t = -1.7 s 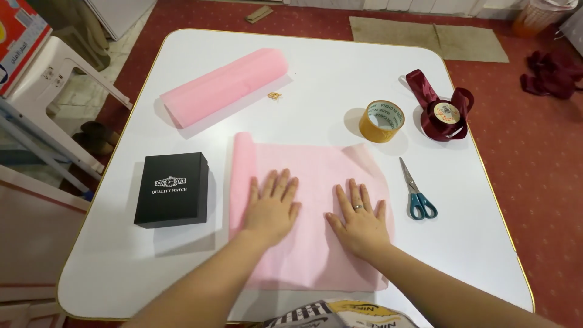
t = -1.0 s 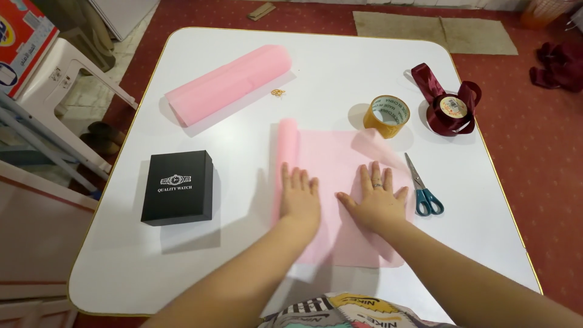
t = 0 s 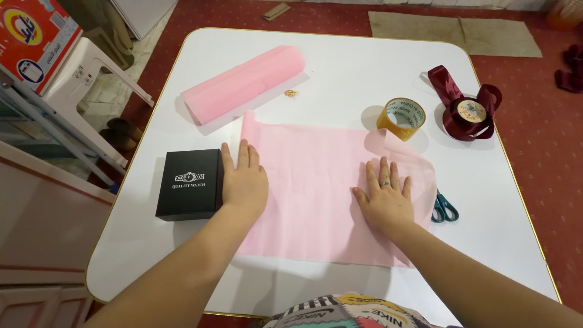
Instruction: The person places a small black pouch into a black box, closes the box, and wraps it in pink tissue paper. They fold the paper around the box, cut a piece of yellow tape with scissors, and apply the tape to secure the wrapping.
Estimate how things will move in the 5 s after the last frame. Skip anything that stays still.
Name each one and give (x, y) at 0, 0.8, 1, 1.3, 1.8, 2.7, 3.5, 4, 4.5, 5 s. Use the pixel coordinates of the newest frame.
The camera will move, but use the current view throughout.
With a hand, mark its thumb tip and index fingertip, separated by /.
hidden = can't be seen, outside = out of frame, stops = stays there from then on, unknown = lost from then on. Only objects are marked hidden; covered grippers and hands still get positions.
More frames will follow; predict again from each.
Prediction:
black watch box: (190, 184) (190, 184) (190, 184) (190, 184) (254, 142) (306, 173) (337, 183) (311, 186) stops
pink tissue paper sheet: (328, 193) (328, 191) (332, 187) (321, 186) (295, 197) (333, 196) (339, 197) (327, 194) (314, 191) (301, 194)
left hand: (256, 182)/(253, 167) (253, 191)/(249, 181) (267, 189)/(262, 160) (227, 182)/(183, 147) (266, 124)/(252, 113) (314, 158)/(277, 144) (309, 175)/(301, 177) (279, 200)/(269, 178) (255, 181)/(251, 150) (229, 181)/(226, 149)
right hand: (355, 190)/(372, 162) (314, 197)/(307, 170) (280, 203)/(270, 178) (261, 218)/(252, 184) (262, 226)/(272, 187) (355, 202)/(369, 181) (351, 180)/(355, 178) (344, 181)/(349, 178) (329, 187)/(346, 175) (331, 185)/(348, 159)

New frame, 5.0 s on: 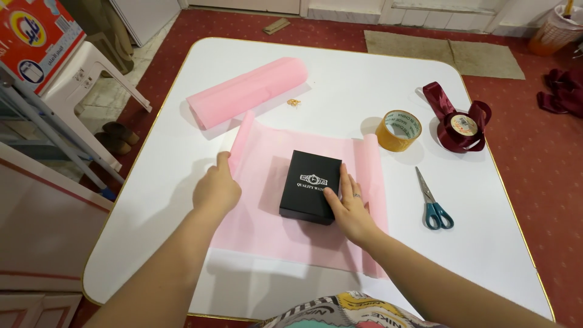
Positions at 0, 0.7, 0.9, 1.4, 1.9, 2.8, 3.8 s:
pink tissue paper sheet: (299, 199) (313, 202) (312, 201) (323, 205) (333, 209) (338, 201) (297, 193)
left hand: (229, 185)/(226, 153) (220, 175)/(213, 152) (215, 176)/(213, 147) (268, 181)/(276, 168) (318, 195)/(292, 153) (320, 185)/(279, 170) (263, 189)/(255, 186)
right hand: (329, 190)/(346, 165) (392, 206)/(399, 179) (408, 201)/(416, 167) (412, 201)/(409, 185) (413, 212)/(414, 198) (410, 195)/(412, 175) (298, 196)/(291, 180)

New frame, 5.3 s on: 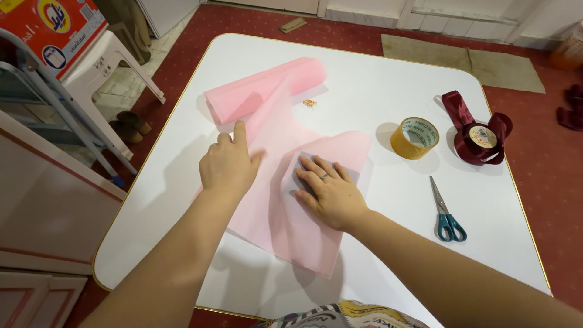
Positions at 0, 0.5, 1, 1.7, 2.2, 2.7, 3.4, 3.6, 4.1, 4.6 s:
pink tissue paper sheet: (288, 187) (290, 184) (321, 181) (340, 201) (335, 202) (332, 201) (325, 198) (323, 197) (323, 195) (322, 185)
left hand: (253, 160)/(237, 126) (256, 142)/(253, 136) (354, 191)/(338, 196) (343, 182)/(335, 156) (350, 198)/(334, 161) (355, 206)/(351, 170) (355, 211)/(364, 175) (356, 204)/(352, 161) (310, 166)/(291, 154) (306, 169)/(293, 159)
right hand: (299, 195)/(300, 175) (300, 191)/(296, 172) (349, 169)/(337, 158) (369, 180)/(367, 178) (383, 194)/(379, 198) (376, 204)/(373, 207) (379, 228)/(389, 217) (357, 198)/(359, 184) (349, 187)/(358, 185) (346, 182)/(354, 169)

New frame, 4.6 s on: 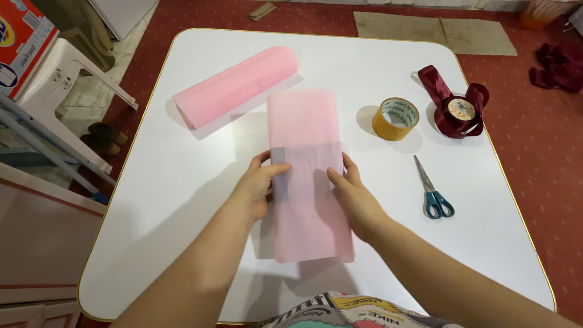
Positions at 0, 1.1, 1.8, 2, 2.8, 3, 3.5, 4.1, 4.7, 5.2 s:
black watch box: (306, 173) (323, 169) (312, 181) (314, 180) (321, 177) (324, 179) (318, 178) (311, 178) (297, 176) (303, 173)
pink tissue paper sheet: (308, 175) (322, 175) (326, 183) (315, 184) (324, 200) (324, 200) (331, 200) (308, 195) (306, 193) (311, 192)
left hand: (288, 162)/(275, 152) (299, 152)/(295, 157) (300, 164)/(268, 154) (291, 112)/(273, 90) (296, 205)/(309, 149) (287, 174)/(322, 160) (328, 200)/(328, 160) (323, 194)/(311, 151) (308, 144)/(305, 159) (300, 143)/(303, 124)
right hand: (331, 170)/(339, 155) (348, 166)/(339, 165) (359, 168)/(362, 159) (354, 128)/(334, 132) (364, 218)/(360, 169) (381, 216)/(383, 175) (380, 209)/(393, 188) (329, 156)/(341, 156) (311, 161)/(323, 167) (321, 177)/(326, 160)

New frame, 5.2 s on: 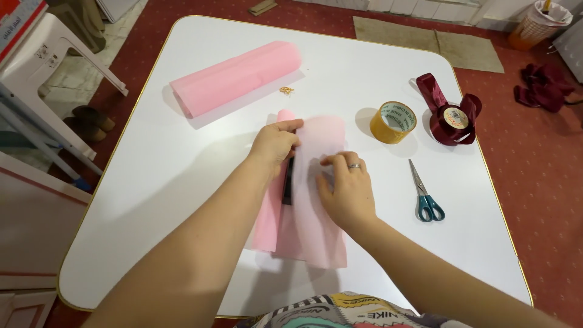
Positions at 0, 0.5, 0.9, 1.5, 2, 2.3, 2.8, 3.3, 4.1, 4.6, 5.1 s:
pink tissue paper sheet: (308, 191) (296, 191) (293, 187) (291, 185) (288, 185) (280, 178) (300, 176) (305, 182) (318, 191) (327, 193) (330, 197)
left hand: (298, 142)/(302, 123) (286, 146)/(275, 137) (277, 174)/(280, 181) (257, 177)/(239, 161) (254, 180)/(238, 131) (237, 154)/(229, 127) (293, 156)/(302, 142) (290, 149)/(291, 143) (327, 179)/(322, 155) (339, 196)/(331, 169) (332, 186)/(330, 165)
right hand: (319, 177)/(324, 160) (291, 190)/(295, 158) (283, 177)/(284, 150) (282, 177)/(283, 155) (282, 178)/(280, 146) (283, 180)/(291, 157) (282, 184)/(290, 150) (285, 177)/(295, 141) (325, 183)/(308, 171) (391, 172)/(355, 168) (372, 198)/(366, 194)

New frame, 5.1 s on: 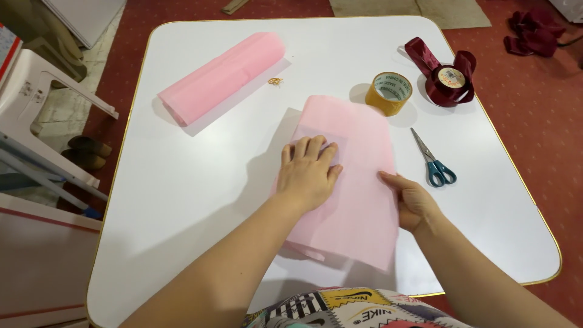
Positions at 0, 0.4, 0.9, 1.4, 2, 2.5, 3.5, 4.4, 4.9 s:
black watch box: (317, 162) (317, 162) (317, 162) (311, 159) (288, 139) (319, 143) (340, 137) (343, 144) (360, 158)
pink tissue paper sheet: (339, 180) (336, 182) (332, 181) (320, 173) (296, 143) (324, 143) (348, 127) (369, 121) (402, 132)
left hand: (340, 169)/(333, 147) (342, 175)/(335, 139) (326, 157)/(317, 131) (298, 148)/(287, 139) (272, 130)/(262, 114) (305, 127)/(287, 115) (332, 137)/(331, 122) (363, 168)/(337, 119) (369, 201)/(355, 124)
right hand: (382, 173)/(375, 171) (398, 180)/(409, 169) (330, 154)/(343, 145) (320, 156)/(337, 137) (304, 128)/(327, 104) (334, 137)/(335, 117) (388, 100)/(357, 101) (426, 117)/(352, 96) (388, 108)/(341, 110)

